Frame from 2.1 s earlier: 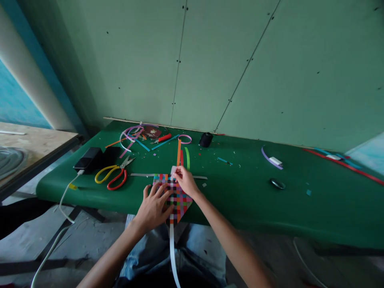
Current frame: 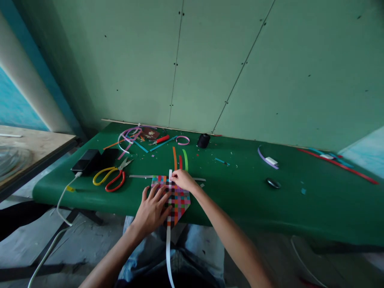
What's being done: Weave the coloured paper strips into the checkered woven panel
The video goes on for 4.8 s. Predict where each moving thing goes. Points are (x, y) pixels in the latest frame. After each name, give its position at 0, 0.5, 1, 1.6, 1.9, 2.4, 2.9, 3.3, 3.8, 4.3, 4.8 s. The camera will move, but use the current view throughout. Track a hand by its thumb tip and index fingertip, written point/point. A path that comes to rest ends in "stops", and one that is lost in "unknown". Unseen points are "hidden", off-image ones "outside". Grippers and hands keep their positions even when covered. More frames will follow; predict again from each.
long white paper strip: (168, 244) (169, 242) (172, 236) (172, 237) (171, 237) (172, 237) (171, 238) stops
left hand: (170, 205)/(172, 192) (165, 200)/(169, 191) (167, 185)/(170, 178) (167, 186)/(170, 179) (165, 187)/(170, 178) (167, 179)/(171, 173) (165, 180)/(169, 172) (164, 183)/(167, 175) stops
right hand: (170, 177)/(171, 182) (170, 185)/(169, 185) (173, 178)/(171, 181) (172, 183)/(170, 185) (171, 192)/(171, 195) (171, 191)/(170, 193) (170, 180)/(172, 177) (170, 179)/(173, 178) (170, 181)/(170, 175) (172, 177)/(168, 172) (173, 178)/(168, 174)

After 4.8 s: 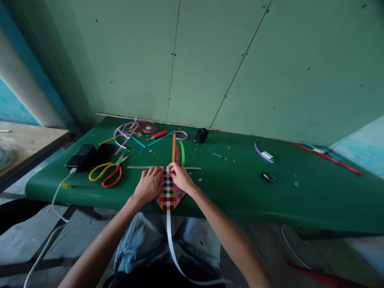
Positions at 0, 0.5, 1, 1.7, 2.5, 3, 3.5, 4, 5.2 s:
right hand: (171, 173)/(166, 169) (170, 173)/(168, 167) (172, 173)/(169, 169) (171, 174)/(169, 170) (171, 173)/(170, 177) (170, 174)/(169, 179) (170, 175)/(170, 177) (170, 180)/(168, 182) (172, 180)/(170, 182)

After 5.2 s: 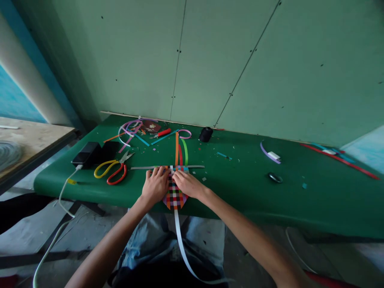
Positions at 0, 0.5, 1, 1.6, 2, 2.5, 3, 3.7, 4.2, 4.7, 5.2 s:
left hand: (167, 178)/(171, 170) (168, 179)/(171, 170) (168, 178)/(171, 170) (168, 178)/(174, 168) (168, 178)/(174, 168) (168, 178)/(174, 172) (165, 181)/(175, 176) stops
right hand: (176, 179)/(174, 181) (176, 179)/(174, 181) (174, 181)/(174, 179) (176, 182)/(175, 184) (177, 188)/(176, 190) (177, 188)/(175, 189) (174, 184)/(177, 183) (174, 184)/(176, 180) (175, 179)/(174, 180) stops

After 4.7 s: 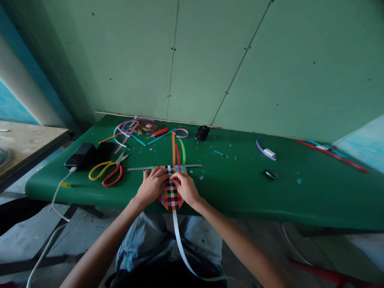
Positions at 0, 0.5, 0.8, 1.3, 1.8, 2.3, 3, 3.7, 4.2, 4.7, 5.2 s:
right hand: (172, 178)/(170, 180) (170, 179)/(171, 179) (171, 180)/(170, 179) (171, 179)/(170, 178) (171, 179)/(169, 180) (171, 178)/(171, 178) (171, 180)/(170, 180) (173, 180)/(171, 183) (173, 187)/(173, 189) stops

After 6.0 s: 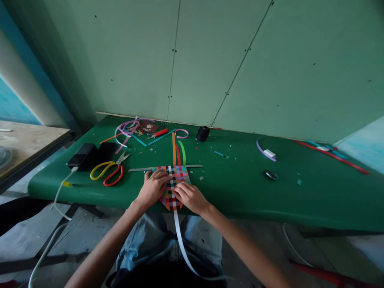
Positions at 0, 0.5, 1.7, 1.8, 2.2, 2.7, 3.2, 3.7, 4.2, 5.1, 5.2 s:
checkered woven panel: (171, 189) (171, 189) (168, 202) (168, 203) (167, 202) (165, 200) (164, 201) (164, 193) (164, 191) (169, 178) (168, 178)
long white paper strip: (179, 236) (179, 237) (136, 249) (136, 249) (137, 251) (137, 253) (137, 253) (143, 250) (156, 250) (172, 232) (172, 232)
left hand: (164, 182)/(172, 178) (163, 188)/(173, 183) (161, 209)/(163, 203) (162, 210)/(163, 204) (162, 212)/(163, 207) (161, 211)/(162, 210) (162, 211)/(162, 208) (162, 201)/(162, 198) (163, 202)/(163, 202) (164, 168)/(166, 160) (164, 168)/(166, 160)
right hand: (175, 191)/(173, 192) (177, 193)/(171, 190) (167, 206)/(167, 205) (167, 206)/(168, 205) (170, 207)/(169, 207) (171, 205)/(171, 208) (168, 203)/(168, 207) (166, 198)/(164, 195) (166, 206)/(162, 198) (171, 166)/(167, 161) (171, 166)/(166, 161)

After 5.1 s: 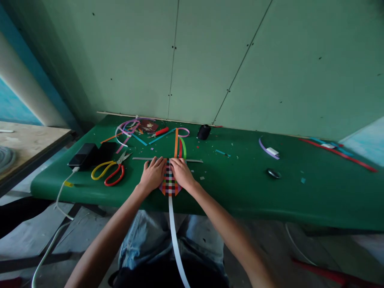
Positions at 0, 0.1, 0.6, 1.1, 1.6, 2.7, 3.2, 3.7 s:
long white paper strip: (173, 231) (173, 231) (174, 233) (173, 234) (173, 232) (183, 234) stops
right hand: (172, 164)/(168, 160) (172, 165)/(167, 160) (169, 168)/(167, 161) (168, 173)/(167, 160) (168, 176)/(167, 161) (164, 167)/(161, 161) (163, 170)/(161, 161) (160, 177)/(161, 161)

